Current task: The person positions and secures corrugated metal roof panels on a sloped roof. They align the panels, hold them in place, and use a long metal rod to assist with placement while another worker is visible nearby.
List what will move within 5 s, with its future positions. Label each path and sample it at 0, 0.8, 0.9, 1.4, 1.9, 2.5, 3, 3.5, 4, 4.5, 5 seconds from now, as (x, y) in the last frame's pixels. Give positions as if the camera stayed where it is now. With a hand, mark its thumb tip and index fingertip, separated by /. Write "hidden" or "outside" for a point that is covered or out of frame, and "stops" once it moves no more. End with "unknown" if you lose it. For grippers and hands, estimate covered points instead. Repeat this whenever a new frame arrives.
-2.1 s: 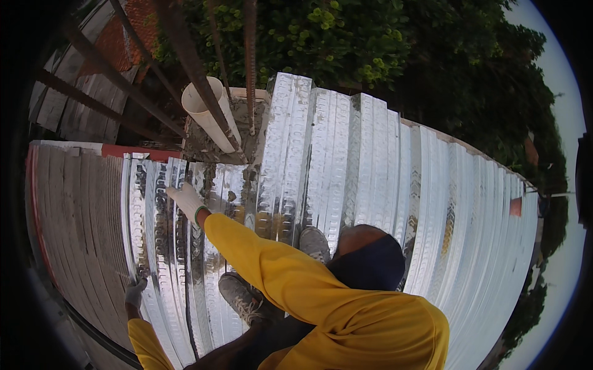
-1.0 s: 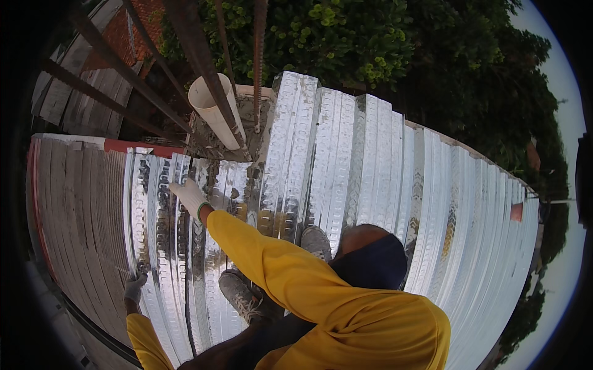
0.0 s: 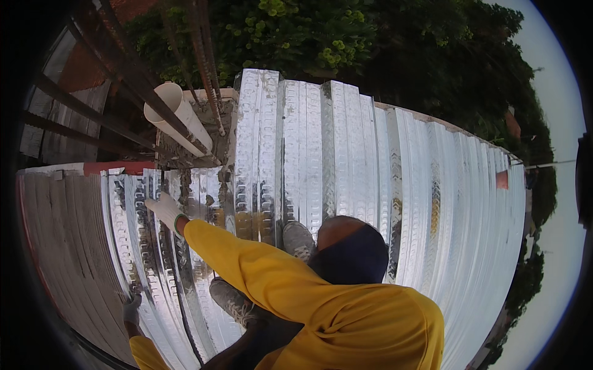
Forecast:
right hand: (146, 200)/(156, 196) (147, 199)/(149, 195) (147, 199)/(151, 196) (148, 200)/(156, 197) (148, 199)/(156, 196) (148, 200)/(156, 198) (147, 199)/(159, 194) (147, 200)/(162, 193) (150, 198)/(162, 197) (157, 192)/(165, 191) (159, 191)/(164, 188)

